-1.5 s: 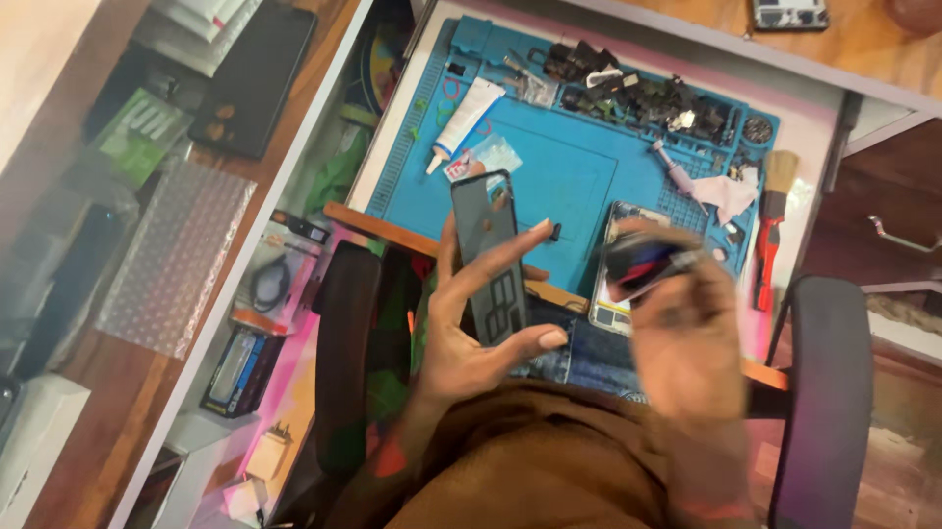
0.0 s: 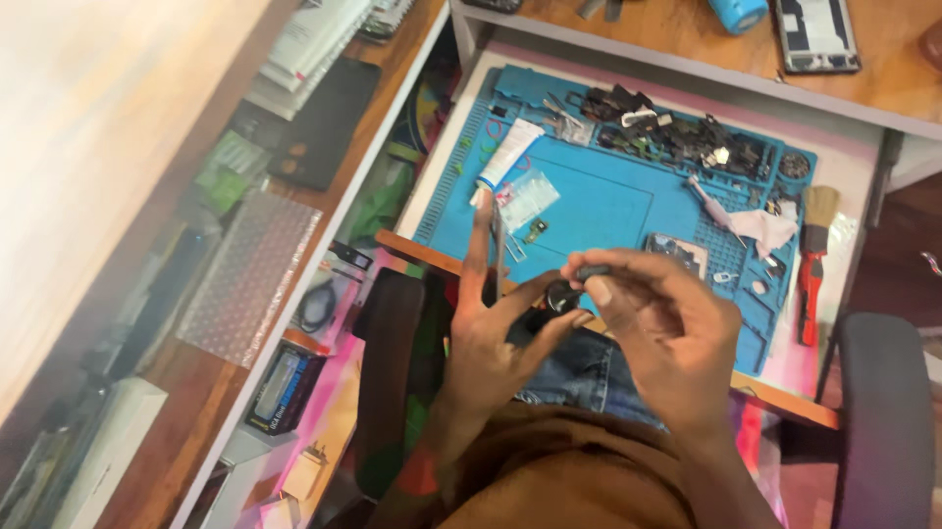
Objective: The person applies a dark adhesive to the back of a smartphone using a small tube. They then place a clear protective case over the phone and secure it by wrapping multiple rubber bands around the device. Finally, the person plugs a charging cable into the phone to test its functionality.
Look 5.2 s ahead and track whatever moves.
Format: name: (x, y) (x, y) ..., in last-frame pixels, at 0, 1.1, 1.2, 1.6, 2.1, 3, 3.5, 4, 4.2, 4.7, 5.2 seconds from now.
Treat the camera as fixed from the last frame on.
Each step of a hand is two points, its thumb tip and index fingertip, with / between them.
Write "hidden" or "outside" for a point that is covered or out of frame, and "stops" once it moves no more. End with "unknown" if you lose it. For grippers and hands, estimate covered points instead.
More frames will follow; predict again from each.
silver phone back cover: (495, 253) (497, 239) (497, 236) (499, 236) (498, 236) (495, 236) (520, 237) (528, 268) (577, 260) (771, 253) (801, 267)
smartphone body: (674, 264) (674, 264) (674, 264) (674, 264) (674, 264) (674, 264) (674, 264) (674, 264) (674, 264) (674, 264) (683, 308)
black glue bottle: (556, 301) (584, 346) (582, 342) (565, 339) (553, 335) (551, 328) (551, 306) (605, 262) (613, 256) stops
black glue bottle cap: (592, 273) (637, 277) (639, 276) (633, 272) (633, 272) (621, 278) (608, 268) (631, 223) (628, 219) (628, 219) hidden
left hand: (581, 318)/(562, 268) (600, 328)/(580, 262) (599, 330)/(579, 264) (600, 327)/(579, 264) (599, 327)/(578, 263) (595, 325)/(573, 271) (596, 313)/(570, 270) (516, 250)/(467, 177) (543, 245)/(502, 185) (657, 256)/(625, 203) (690, 297)/(657, 240)
right hand: (599, 285)/(597, 256) (642, 285)/(646, 241) (646, 285)/(647, 240) (643, 284)/(645, 239) (642, 280)/(643, 239) (624, 287)/(627, 254) (595, 287)/(581, 260) (610, 245)/(631, 207) (657, 262)/(600, 250) (825, 278)/(766, 237) (831, 309)/(801, 264)

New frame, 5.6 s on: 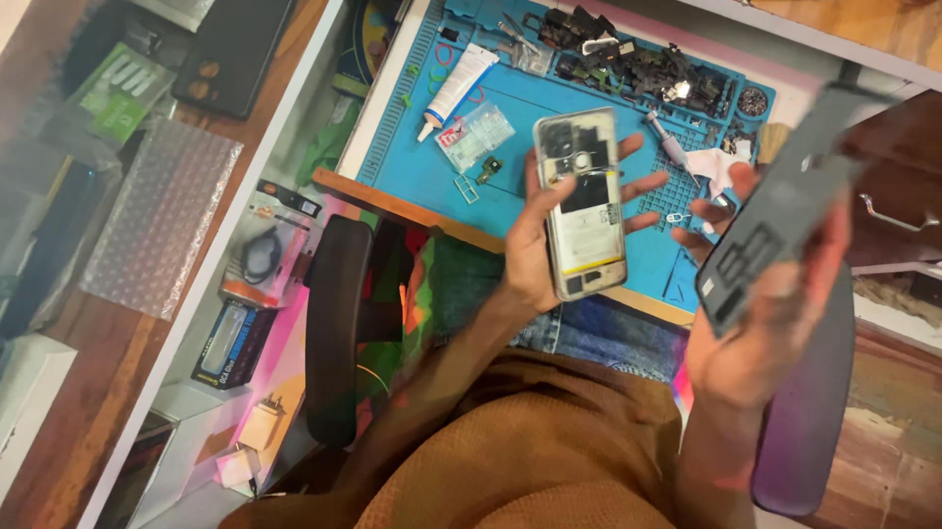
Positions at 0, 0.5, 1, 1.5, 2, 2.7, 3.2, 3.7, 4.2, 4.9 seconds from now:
silver phone back cover: (780, 210) (593, 220) (584, 220) (579, 223) (571, 224) (571, 230) (580, 248) (584, 256) (588, 262) (549, 252)
smartphone body: (581, 204) (574, 212) (567, 210) (562, 214) (563, 218) (557, 222) (568, 239) (582, 246) (585, 254) (545, 244)
left hand: (563, 184)/(588, 136) (518, 184)/(564, 119) (512, 189)/(561, 131) (512, 190)/(560, 136) (544, 207)/(558, 122) (538, 208)/(562, 128) (542, 204)/(579, 155) (549, 212)/(582, 207) (562, 207)/(596, 188) (509, 216)/(519, 184)
right hand: (784, 271)/(813, 184) (554, 269)/(651, 186) (550, 274)/(624, 196) (542, 279)/(617, 196) (535, 282)/(604, 196) (532, 284)/(607, 204) (608, 215)/(633, 167) (606, 202)/(616, 196) (637, 187)/(623, 179) (578, 229)/(580, 185)

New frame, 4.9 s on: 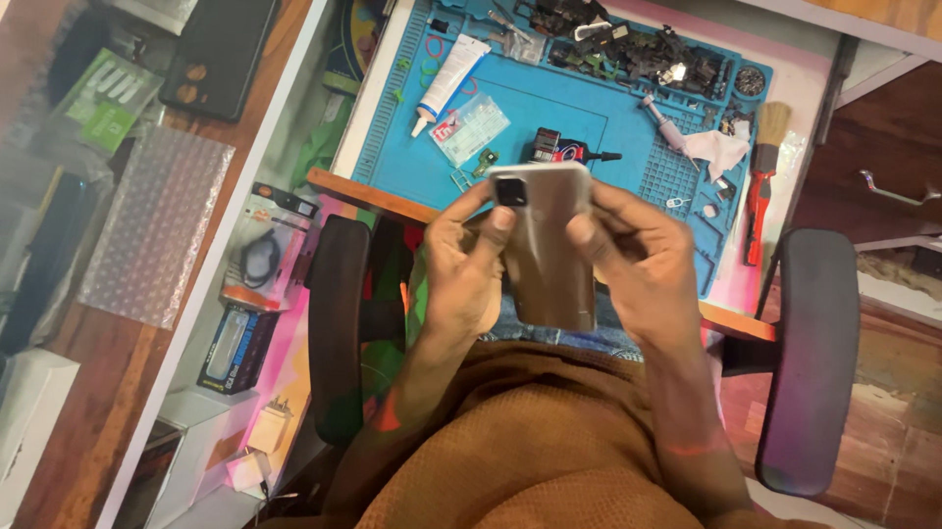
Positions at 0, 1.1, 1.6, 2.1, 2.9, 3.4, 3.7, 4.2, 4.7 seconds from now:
silver phone back cover: (546, 247) (518, 201) (573, 212) (568, 176) (430, 222) (416, 229) (407, 233) (493, 217) (496, 222)
smartphone body: (546, 247) (518, 201) (565, 212) (565, 176) (430, 222) (351, 227) (407, 233) (484, 212) (490, 219)
SIM card tray: (461, 179) (461, 179) (461, 179) (461, 179) hidden hidden (485, 169) (513, 214) (523, 223)
left hand: (505, 212)/(513, 177) (460, 192)/(467, 155) (573, 250)/(549, 172) (564, 268)/(531, 161) (477, 220)/(427, 173) (384, 247)/(379, 181) (447, 259)/(368, 135) (519, 242)/(474, 138) (511, 252)/(476, 145)
right hand: (575, 223)/(576, 177) (593, 248)/(570, 215) (586, 253)/(572, 222) (596, 247)/(584, 197) (519, 283)/(491, 236) (467, 199)/(474, 188) (501, 184)/(497, 181) (537, 231)/(536, 193) (541, 232)/(541, 201)

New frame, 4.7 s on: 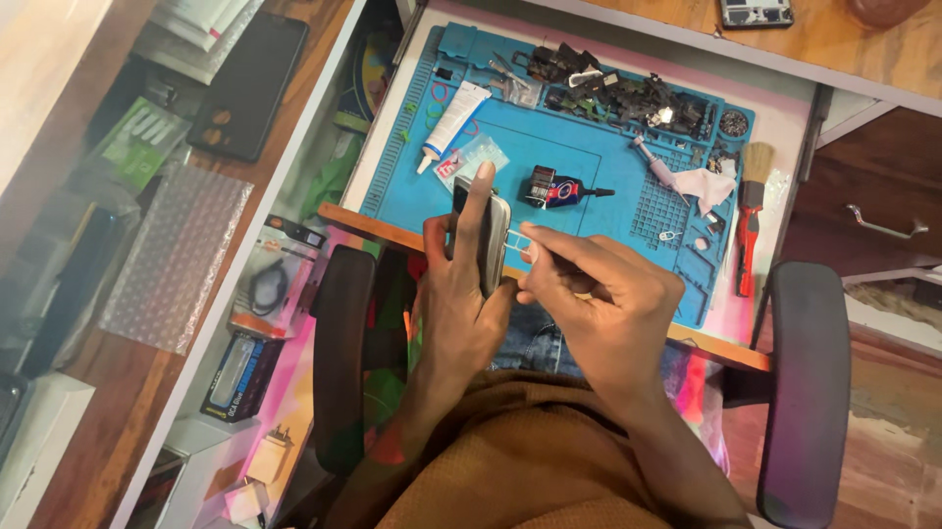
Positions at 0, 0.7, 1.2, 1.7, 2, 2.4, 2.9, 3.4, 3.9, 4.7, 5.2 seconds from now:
silver phone back cover: (495, 244) (519, 286) (478, 316) (485, 318) (479, 313) (426, 285) (388, 275) (487, 318) (480, 325) (431, 286) (427, 282)
smartphone body: (489, 241) (519, 286) (480, 316) (488, 318) (479, 313) (426, 285) (388, 275) (487, 318) (480, 325) (431, 286) (427, 282)
white and blue adhesive tube: (455, 122) (455, 122) (430, 136) (496, 126) (526, 134) stops
pink rubber band: hidden hidden hidden (460, 127) (457, 156) (452, 200) (506, 263) (530, 302) (513, 349) (440, 296) (426, 289)
left hand: (509, 272)/(475, 174) (532, 338)/(535, 243) (476, 272)/(483, 227) (482, 271)/(494, 254) (473, 266)/(464, 237) (432, 238)/(434, 219) (422, 254)/(412, 249) (499, 304)/(471, 251) (491, 303)/(486, 275) (407, 218)/(419, 230) (359, 229)/(405, 222)
right hand: (535, 251)/(534, 223) (545, 296)/(545, 294) (468, 145)/(429, 124) (499, 116)/(496, 98) (468, 122)/(468, 116) (456, 195)/(454, 201) (643, 292)/(598, 295) (515, 361)/(502, 225) (504, 400)/(474, 346) (496, 311)/(472, 305) (456, 165)/(445, 138)

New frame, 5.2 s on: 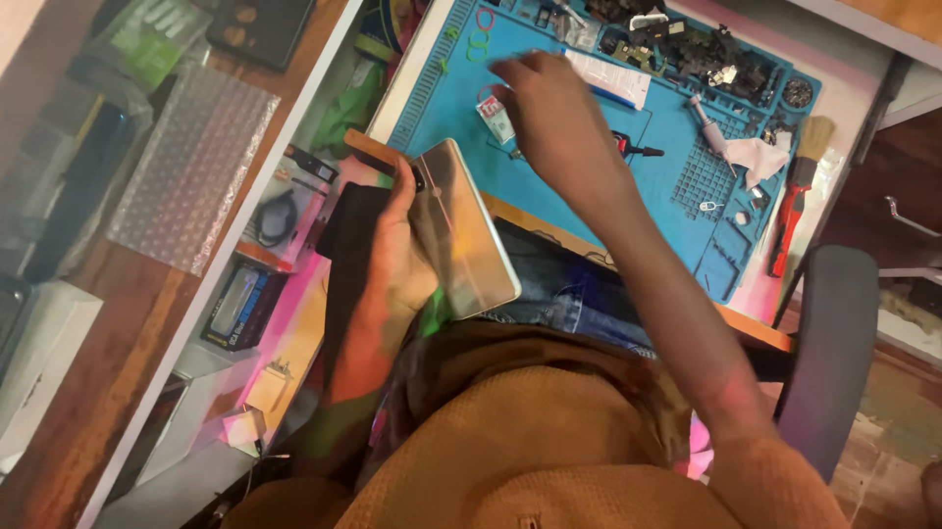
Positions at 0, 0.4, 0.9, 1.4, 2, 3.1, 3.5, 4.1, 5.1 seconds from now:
silver phone back cover: (462, 231) (464, 225) (460, 231) (494, 219) (508, 204) (496, 226) (553, 261) (543, 265) (499, 205)
smartphone body: (462, 231) (464, 225) (460, 231) (494, 219) (508, 204) (496, 226) (553, 261) (543, 265) (499, 205)
pink rubber band: (453, 238) (461, 237) (460, 243) (496, 249) (517, 250) (532, 280) (540, 296) (537, 271) (493, 219)
pink rubber band: (494, 92) (494, 92) (503, 85) (548, 145) (574, 154) (645, 233) (683, 237) (612, 255) (546, 213)
pink rubber band: hidden hidden hidden (548, 151) (600, 169) (576, 181) stops
left hand: (397, 162)/(446, 162) (438, 172)/(433, 139) (450, 182)/(416, 130) (522, 171)/(519, 150) (546, 160)/(544, 156) (537, 211)/(524, 216) (586, 241)/(568, 166) (581, 253)/(602, 212) (505, 133)/(509, 132)
right hand: (510, 105)/(503, 73) (519, 87)/(509, 71) (521, 77)/(513, 58) (552, 133)/(545, 119) (602, 153)/(597, 140) (773, 274)/(764, 247) (603, 302)/(630, 144) (573, 314)/(552, 244) (548, 312)/(558, 236)

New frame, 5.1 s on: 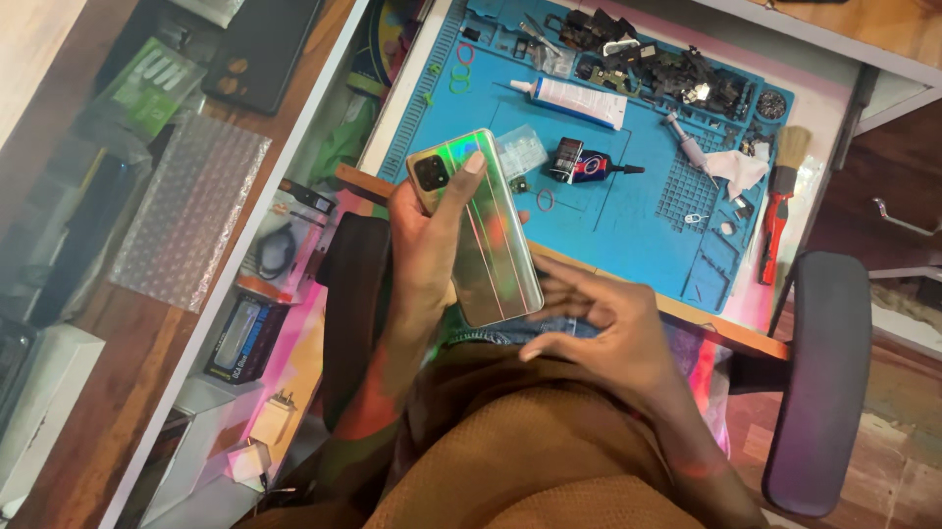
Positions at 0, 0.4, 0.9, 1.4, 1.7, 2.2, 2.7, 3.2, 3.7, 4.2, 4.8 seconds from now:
silver phone back cover: (477, 229) (470, 231) (515, 326) (486, 288) (482, 272) (459, 235) (489, 260) (524, 282) (530, 291) (490, 272) (475, 252)
smartphone body: (477, 229) (470, 231) (515, 326) (486, 288) (482, 272) (459, 235) (489, 260) (524, 282) (530, 291) (490, 272) (475, 252)
pink rubber band: (477, 242) (471, 245) (515, 326) (478, 300) hidden hidden hidden (498, 281) (507, 276) (460, 268) (452, 274)
pink rubber band: (505, 235) (498, 238) (508, 310) (462, 293) hidden hidden hidden (527, 274) (536, 277) (490, 282) (478, 259)
pink rubber band: (545, 200) (545, 200) (545, 200) (543, 200) (540, 204) (515, 243) (580, 285) (586, 247) (575, 264) (527, 266) (501, 246)
left hand: (475, 163)/(482, 161) (470, 168)/(476, 164) (423, 218)/(498, 242) (501, 267)/(451, 171) (517, 250)/(518, 206) (489, 220)/(482, 229) (523, 249)/(504, 204) (534, 256)/(527, 209) (544, 279)/(558, 242) (494, 230)/(525, 192) (466, 184)/(506, 173)
right hand: (534, 328)/(537, 255) (543, 304)/(527, 259) (565, 275)/(548, 268) (559, 210)/(546, 191) (564, 213)/(553, 197) (612, 272)/(575, 278) (701, 293)/(680, 255) (554, 304)/(565, 177) (556, 307)/(540, 206) (535, 341)/(512, 309) (544, 329)/(513, 307)

